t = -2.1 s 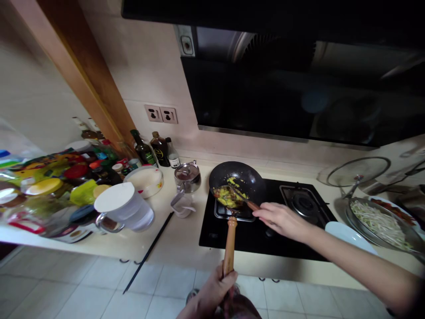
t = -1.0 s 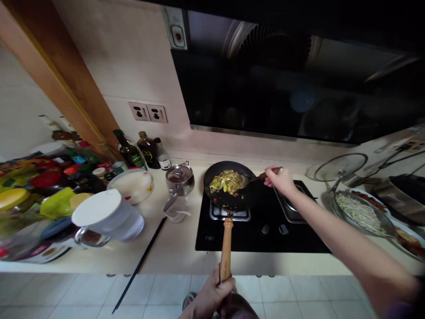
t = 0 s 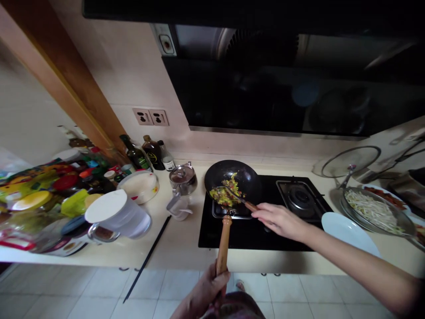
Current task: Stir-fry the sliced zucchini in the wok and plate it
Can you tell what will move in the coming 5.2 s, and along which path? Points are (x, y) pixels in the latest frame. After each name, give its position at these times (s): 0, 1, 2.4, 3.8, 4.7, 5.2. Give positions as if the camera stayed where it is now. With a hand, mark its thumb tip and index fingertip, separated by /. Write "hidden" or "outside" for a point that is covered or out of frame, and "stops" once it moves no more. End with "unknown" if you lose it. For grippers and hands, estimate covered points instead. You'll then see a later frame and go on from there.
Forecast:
metal spatula with wooden handle: (242, 200) (264, 174) (250, 182) (258, 210) (253, 211) (255, 212)
stir-fried sliced zucchini: (226, 192) (227, 184) (222, 183) (227, 191) stops
left hand: (231, 272)/(226, 276) (230, 271)/(226, 275) (228, 271)/(223, 274) (229, 258)/(224, 269) stops
right hand: (261, 221)/(250, 220) (266, 169)/(265, 169) (263, 173)/(261, 174) (267, 238)/(263, 242) (262, 237)/(259, 243) (262, 238)/(258, 238)

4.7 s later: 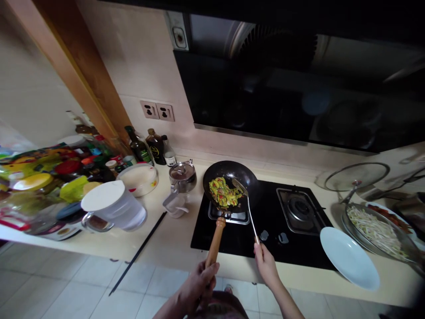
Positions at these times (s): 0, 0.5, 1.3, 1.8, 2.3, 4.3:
metal spatula with wooden handle: (250, 215) (253, 217) (252, 192) (258, 194) (238, 187) (265, 198)
right hand: (257, 244)/(253, 249) (257, 244)/(253, 244) (268, 204)/(263, 199) (284, 204)/(275, 199) (253, 195)/(250, 192) (275, 207)/(273, 207)

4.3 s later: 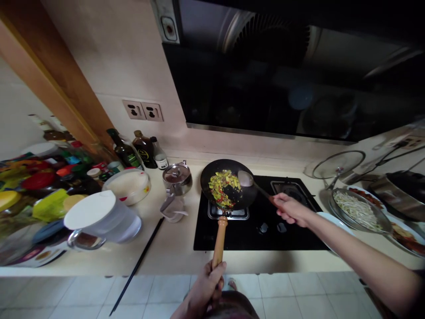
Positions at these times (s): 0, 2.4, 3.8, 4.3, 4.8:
metal spatula with wooden handle: (263, 192) (246, 205) (246, 205) (245, 202) (258, 171)
pale blue plate: (333, 222) (333, 222) hidden (204, 240) (216, 224)
left hand: (226, 258)/(222, 269) (284, 286)/(278, 283) unknown

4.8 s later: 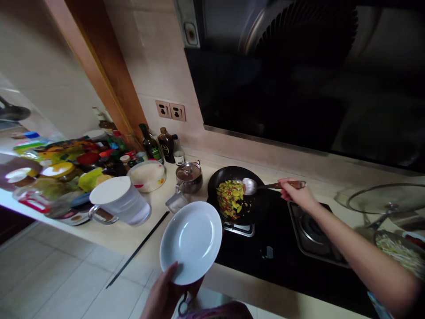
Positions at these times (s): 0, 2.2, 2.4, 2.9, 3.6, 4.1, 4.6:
metal spatula with wooden handle: (271, 186) (260, 221) (271, 216) (281, 191) (259, 209) (276, 212) (267, 224)
pale blue plate: (191, 242) (227, 185) (228, 185) (198, 189) (194, 195) (227, 188) (230, 189)
stir-fried sliced zucchini: (230, 198) (227, 186) (227, 187) (199, 192) (194, 199) (230, 186) (229, 190)
left hand: (183, 262)/(189, 262) (214, 188)/(211, 183) (214, 188)/(211, 182) (184, 198)/(183, 192) (180, 202)/(177, 196) (214, 190)/(212, 186) (216, 192)/(213, 186)
right hand: (280, 182)/(279, 184) (275, 261)/(278, 251) (287, 256)/(283, 245) (290, 182)/(291, 182) (279, 215)/(275, 214) (303, 231)/(297, 224) (283, 262)/(277, 252)

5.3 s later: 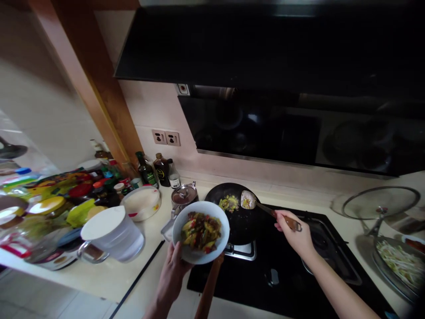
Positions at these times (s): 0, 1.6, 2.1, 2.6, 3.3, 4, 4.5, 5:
metal spatula with wooden handle: (268, 211) (263, 230) (267, 237) (274, 227) (246, 203) (243, 224) (241, 214) (253, 211)
pale blue plate: (201, 232) (223, 213) (225, 211) (223, 213) (174, 258) (176, 255) (178, 260) (175, 261)
stir-fried sliced zucchini: (201, 232) (224, 210) (225, 211) (224, 214) (177, 255) (179, 254) (180, 258) (178, 258)
left hand: (184, 239)/(182, 231) (209, 218)/(207, 213) (211, 216)/(208, 211) (208, 218)/(207, 213) (157, 275)/(152, 265) (158, 280)/(153, 267) (158, 281)/(155, 269) (158, 283)/(152, 270)
right hand: (276, 212)/(274, 211) (286, 263)/(282, 251) (294, 286)/(283, 270) (308, 257)/(304, 245) (253, 200)/(251, 199) (259, 232)/(251, 233) (247, 219)/(241, 220) (271, 199)/(269, 200)

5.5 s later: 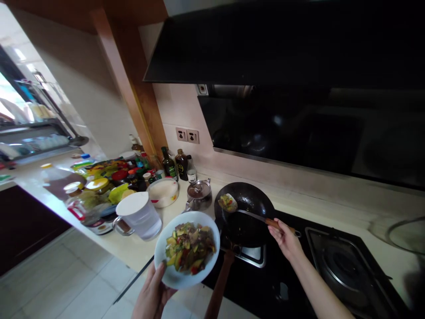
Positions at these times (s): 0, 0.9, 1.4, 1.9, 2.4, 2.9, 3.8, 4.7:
metal spatula with wooden handle: (256, 216) (301, 270) outside hidden hidden outside outside outside
pale blue plate: (187, 249) (249, 227) (331, 303) outside outside outside stops
stir-fried sliced zucchini: (190, 248) (248, 224) (323, 296) outside outside outside stops
left hand: (172, 263)/(166, 251) (233, 227)/(230, 220) (292, 281)/(288, 263) outside outside outside outside outside
right hand: (276, 222)/(276, 220) outside unknown

